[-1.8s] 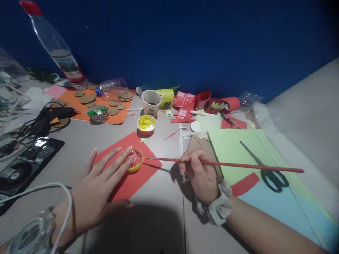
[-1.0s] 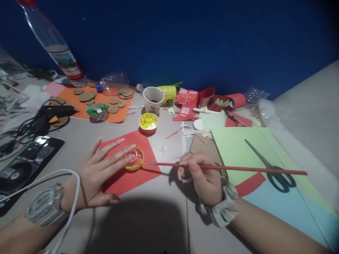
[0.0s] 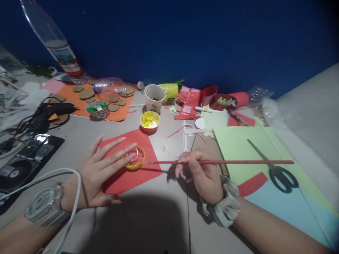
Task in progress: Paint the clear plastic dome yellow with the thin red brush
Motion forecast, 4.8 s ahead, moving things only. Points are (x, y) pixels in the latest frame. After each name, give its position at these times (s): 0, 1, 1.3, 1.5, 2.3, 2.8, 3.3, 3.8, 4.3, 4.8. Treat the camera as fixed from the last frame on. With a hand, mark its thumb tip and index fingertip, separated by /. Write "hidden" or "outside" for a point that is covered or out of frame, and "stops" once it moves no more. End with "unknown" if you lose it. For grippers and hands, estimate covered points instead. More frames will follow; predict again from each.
thin red paintbrush: (218, 162) (225, 165) (227, 168) (227, 167) (233, 199) (242, 179) (228, 169) (219, 160) (217, 155) (221, 155)
right hand: (190, 157)/(183, 163) (193, 158)/(186, 166) (193, 160)/(185, 168) (191, 160)/(183, 167) (189, 185)/(180, 184) (191, 166)/(184, 172) (193, 160)/(185, 165) (195, 152)/(187, 159) (196, 148)/(189, 157) (196, 147)/(188, 157)

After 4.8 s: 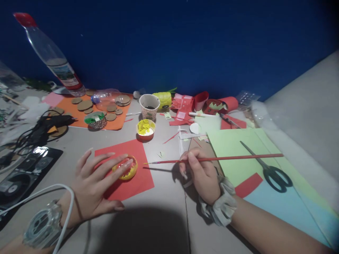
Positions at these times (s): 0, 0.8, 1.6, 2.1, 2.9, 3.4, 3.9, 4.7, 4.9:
thin red paintbrush: (213, 159) (210, 162) (212, 169) (228, 178) (233, 182) (233, 198) (219, 217) (228, 190) (230, 185)
clear plastic dome with yellow rim: (127, 168) (130, 167) (134, 172) stops
red square paper sheet: (123, 171) (127, 169) (132, 172) stops
left hand: (125, 205)/(128, 162) (118, 216)/(129, 164) (118, 219)/(133, 170) (117, 223)/(133, 169) (119, 220)/(134, 169) (119, 220)/(135, 168) (120, 216)/(134, 169) stops
right hand: (189, 153)/(183, 162) (188, 156)/(183, 165) (190, 163)/(185, 174) (191, 173)/(185, 183) (186, 184)/(177, 184) (190, 192)/(180, 188) (185, 213)/(171, 207) unknown

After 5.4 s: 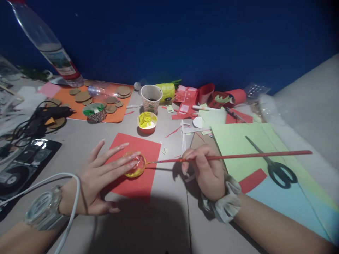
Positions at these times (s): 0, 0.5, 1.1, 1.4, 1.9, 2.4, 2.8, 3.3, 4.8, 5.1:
thin red paintbrush: (228, 157) (220, 158) (220, 153) (222, 153) (216, 157) (215, 155) (213, 154) (191, 154) (211, 150) (212, 150)
right hand: (198, 155)/(191, 163) (196, 152)/(190, 162) (196, 151)/(190, 161) (198, 150)/(191, 160) (195, 150)/(189, 161) (197, 149)/(191, 160) (193, 149)/(188, 159) (193, 143)/(189, 156) (195, 145)/(189, 155) (195, 146)/(190, 157)

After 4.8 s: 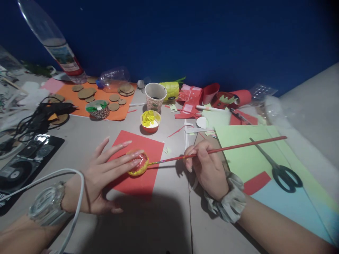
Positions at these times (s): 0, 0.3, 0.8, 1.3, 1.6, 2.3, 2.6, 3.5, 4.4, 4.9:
thin red paintbrush: (216, 150) (217, 151) (216, 151) (216, 151) (215, 149) (216, 150) (212, 152) (211, 151) (199, 151) (206, 149)
left hand: (122, 212)/(138, 160) (122, 212)/(139, 159) (123, 213)/(139, 160) (124, 212)/(139, 160) (123, 209)/(139, 161) (124, 205)/(140, 160) (121, 206)/(140, 161) (124, 207)/(140, 160) (122, 209)/(141, 161) (122, 211)/(141, 161)

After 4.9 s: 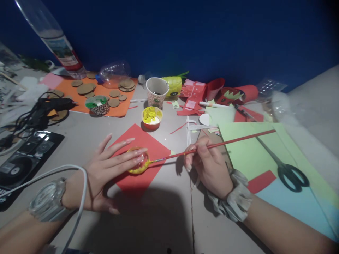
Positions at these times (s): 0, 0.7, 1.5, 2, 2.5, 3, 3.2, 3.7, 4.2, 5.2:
left hand: (123, 209)/(142, 158) (122, 206)/(140, 157) (122, 216)/(138, 159) (115, 208)/(139, 157) (116, 200)/(140, 158) (115, 208)/(139, 158) (116, 210)/(139, 158) (120, 209)/(140, 158) (120, 210)/(137, 159) (117, 207)/(139, 158)
right hand: (198, 142)/(196, 153) (201, 136)/(201, 144) (194, 142)/(197, 151) (194, 142)/(196, 151) (194, 143)/(196, 152) (195, 143)/(196, 156) (195, 143)/(197, 155) (194, 143)/(196, 155) stops

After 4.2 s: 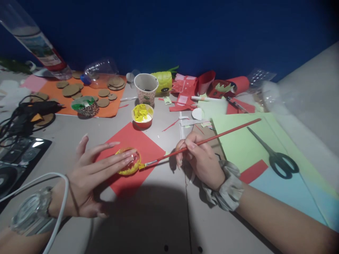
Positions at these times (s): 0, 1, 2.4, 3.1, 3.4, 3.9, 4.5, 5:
thin red paintbrush: (200, 143) (202, 146) (205, 147) (217, 156) (228, 180) (226, 203) (220, 206) (218, 209)
left hand: (112, 213)/(128, 160) (108, 211)/(130, 158) (103, 212)/(131, 158) (106, 216)/(131, 158) (113, 218)/(131, 157) (112, 221)/(131, 157) (114, 218)/(131, 157) (114, 217)/(131, 157)
right hand: (185, 139)/(187, 152) (185, 142)/(187, 154) (188, 144)/(188, 154) (189, 155)/(187, 160) (187, 172)/(182, 175) (187, 189)/(177, 191) (188, 193)/(176, 195) (188, 194)/(177, 197)

